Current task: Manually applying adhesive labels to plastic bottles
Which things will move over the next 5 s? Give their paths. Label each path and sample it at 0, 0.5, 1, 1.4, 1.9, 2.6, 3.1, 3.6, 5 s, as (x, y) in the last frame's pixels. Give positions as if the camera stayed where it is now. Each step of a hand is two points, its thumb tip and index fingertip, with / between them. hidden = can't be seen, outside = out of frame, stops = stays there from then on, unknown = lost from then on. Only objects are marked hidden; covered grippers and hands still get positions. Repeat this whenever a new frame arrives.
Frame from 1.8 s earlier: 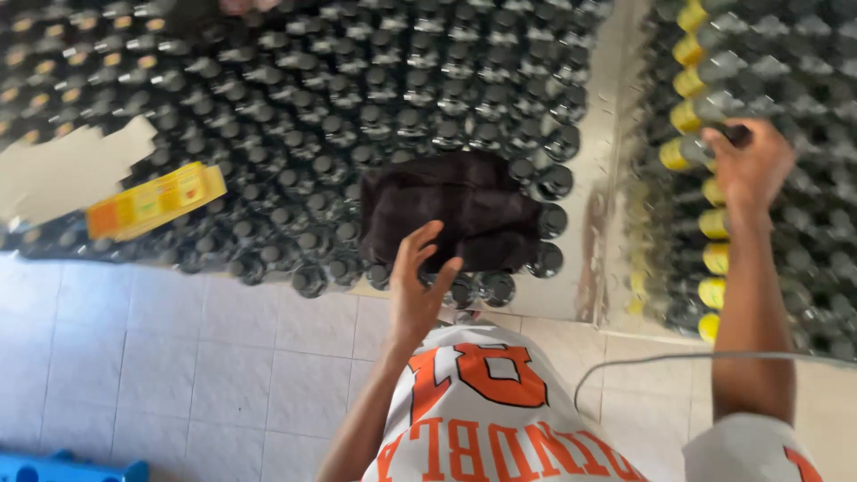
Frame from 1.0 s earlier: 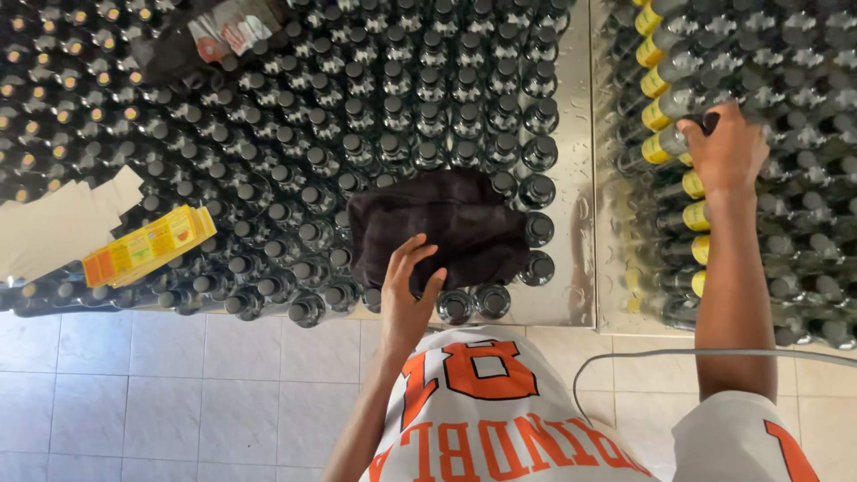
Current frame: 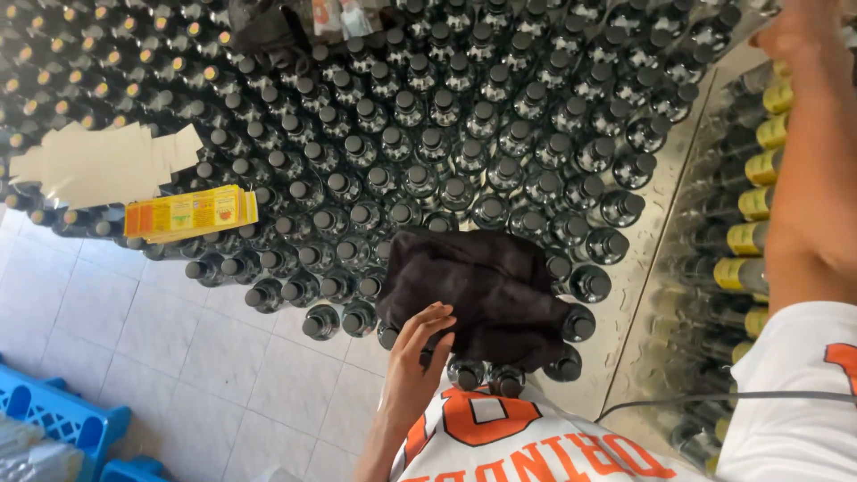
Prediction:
clear plastic bottle with black cap: (766, 19) (749, 40) (683, 167) (580, 367) (469, 342) (475, 326) stops
left hand: (450, 337)/(455, 320) (444, 337)/(451, 322) (436, 349)/(438, 321) (419, 357)/(425, 327) (405, 360)/(413, 333) (424, 355)/(441, 335) (431, 357)/(449, 334) (422, 350)/(438, 329) (224, 245)/(215, 224)
right hand: (750, 32)/outside (754, 21)/(788, 14) unknown

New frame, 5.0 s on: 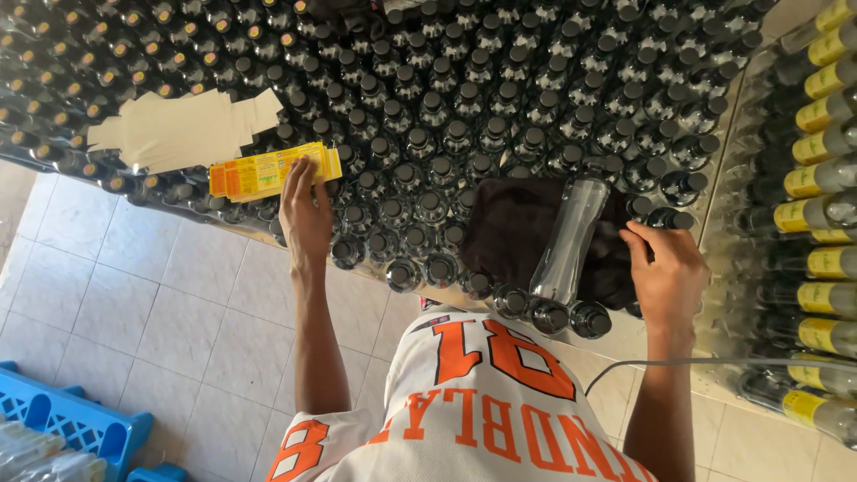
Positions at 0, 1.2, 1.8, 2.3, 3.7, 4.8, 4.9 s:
yellow adhesive label: (272, 170) (604, 249) (613, 274) (621, 287) (681, 249) (709, 261) (731, 269)
white label backing strip: hidden (637, 248) (649, 271) (681, 284) (741, 254) (304, 139) (237, 123)
left hand: (321, 177)/(310, 158) (570, 243)/(571, 234) (586, 257)/(590, 248) (606, 269)/(612, 256) (620, 315)/(648, 263) (247, 159)/(255, 135) (183, 151)/(188, 131)
right hand: (623, 231)/(632, 223) (579, 255)/(620, 224) (581, 269)/(604, 242) (616, 266)/(624, 254) (630, 284)/(639, 284) (747, 297)/(747, 289) (762, 298)/(755, 297)

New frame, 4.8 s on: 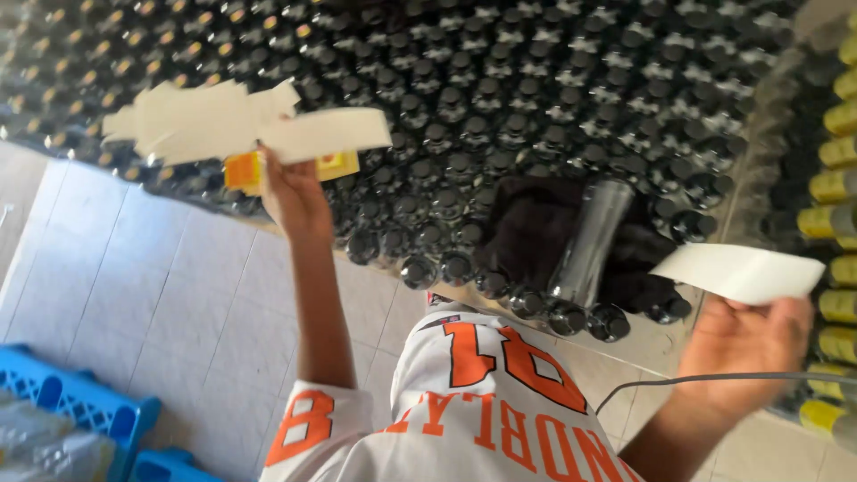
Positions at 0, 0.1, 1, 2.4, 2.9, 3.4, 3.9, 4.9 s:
yellow adhesive label: (739, 272) (765, 280) (672, 258) (617, 233) (616, 230) (615, 229) stops
white label backing strip: (325, 135) (257, 117) (275, 105) hidden hidden hidden hidden hidden
left hand: (265, 153)/(272, 128) (200, 143)/(206, 123) (637, 296)/(646, 244) (585, 218)/(573, 218) (586, 216)/(568, 222) (586, 214)/(566, 220) (585, 212)/(563, 219) (582, 219)/(564, 225)
right hand: (776, 309)/(775, 301) (792, 311)/(784, 309) (653, 299)/(667, 275) (630, 231)/(633, 237) (628, 228)/(632, 237) (626, 228)/(630, 235) (624, 227)/(629, 234) (619, 232)/(625, 240)

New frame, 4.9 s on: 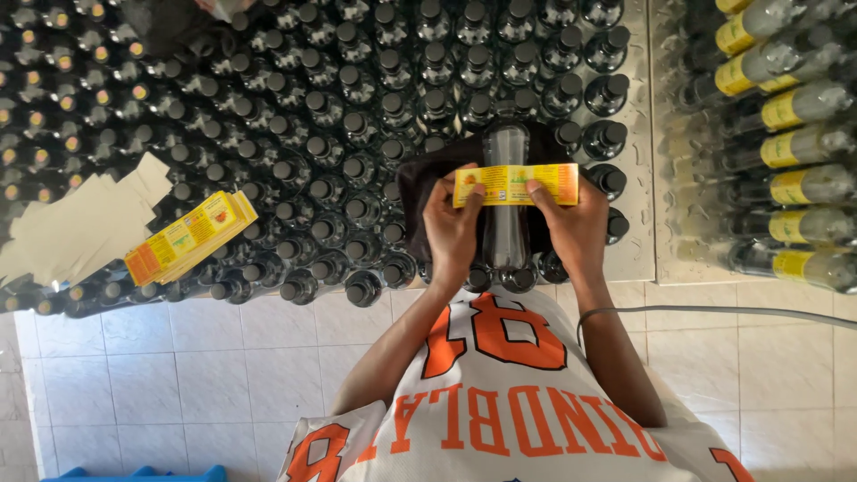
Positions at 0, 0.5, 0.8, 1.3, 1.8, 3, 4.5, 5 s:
clear plastic bottle with black cap: (506, 198) (530, 176) (579, 195) (597, 187) (572, 199) (509, 225) (476, 215) (480, 208)
yellow adhesive label: (516, 185) (541, 187) (585, 239) (593, 234) (570, 248) (530, 266) (502, 229) (503, 230)
left hand: (483, 184)/(471, 196) (499, 184)/(479, 200) (514, 213)/(483, 220) (519, 208)/(506, 196) (515, 238)/(510, 217) (464, 199)/(497, 226) (509, 227)/(476, 172) (520, 222)/(496, 183)
right hand: (525, 182)/(537, 185) (548, 194)/(571, 181) (545, 302)/(564, 213) (519, 267)/(532, 224) (507, 258)/(545, 220) (489, 286)/(514, 236) (494, 283)/(501, 228) (484, 279)/(506, 221)

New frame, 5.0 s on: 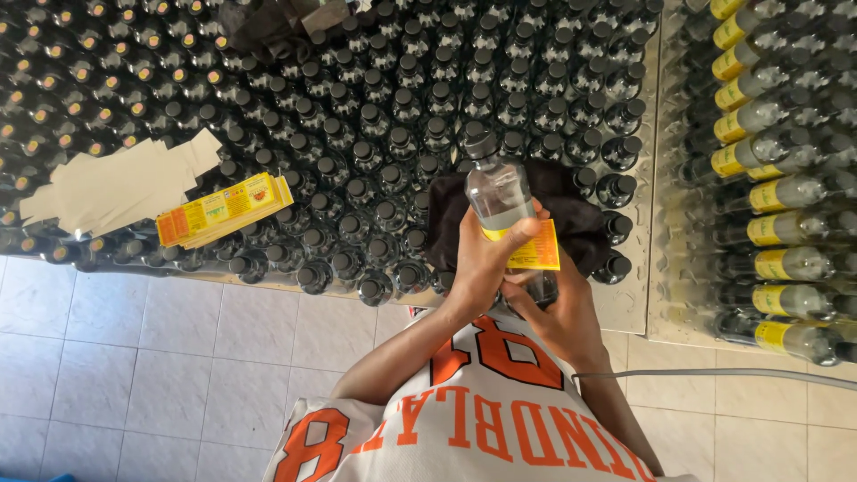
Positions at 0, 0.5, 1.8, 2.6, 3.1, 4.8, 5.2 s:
clear plastic bottle with black cap: (509, 218) (518, 217) (550, 214) (572, 208) (715, 296) (755, 185) (763, 187)
yellow adhesive label: (525, 242) (529, 238) (558, 226) (574, 226) (670, 301) (735, 189) (744, 192)
left hand: (545, 232)/(524, 201) (557, 223)/(545, 171) (604, 244)/(573, 184) (627, 270)/(593, 217) (674, 337)/(682, 264) (444, 426)/(498, 362) (564, 291)/(597, 226)
right hand: (501, 285)/(527, 237) (509, 272)/(560, 220) (559, 256)/(619, 236) (582, 260)/(659, 232) (813, 333)/(835, 277) (769, 172)/(823, 163) (672, 231)/(690, 195)

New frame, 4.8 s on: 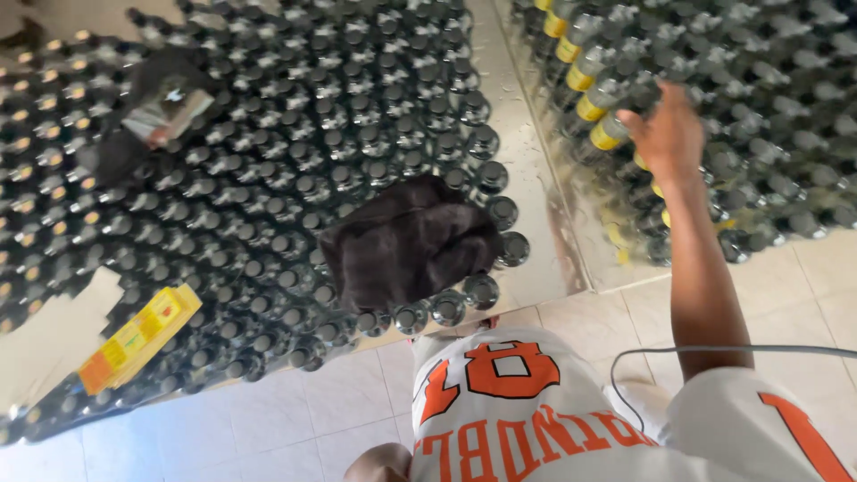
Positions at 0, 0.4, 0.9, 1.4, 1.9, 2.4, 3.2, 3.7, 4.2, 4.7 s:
clear plastic bottle with black cap: (619, 126) (601, 136) stops
yellow adhesive label: (605, 135) (590, 145) stops
clear plastic bottle with black cap: (512, 249) (512, 249) (512, 249) (512, 249) (512, 249) (512, 249) (512, 249) (512, 249) (526, 256) (589, 221)
left hand: outside/(357, 418) (382, 333)/(417, 251) (383, 311)/(452, 228) (492, 307)/(464, 240) (447, 329)/(453, 226) (473, 309)/(488, 241) (454, 262)/(459, 203) (382, 258)/(384, 237) (402, 269)/(402, 254) (399, 280)/(401, 264)
right hand: (621, 112)/(662, 86) (490, 227)/(496, 187) (424, 288)/(440, 215) (510, 240)/(473, 182) (475, 315)/(428, 252) (438, 302)/(456, 166) (496, 314)/(433, 264) (538, 272)/(540, 230) (511, 272)/(540, 236) (596, 218)/(632, 194)

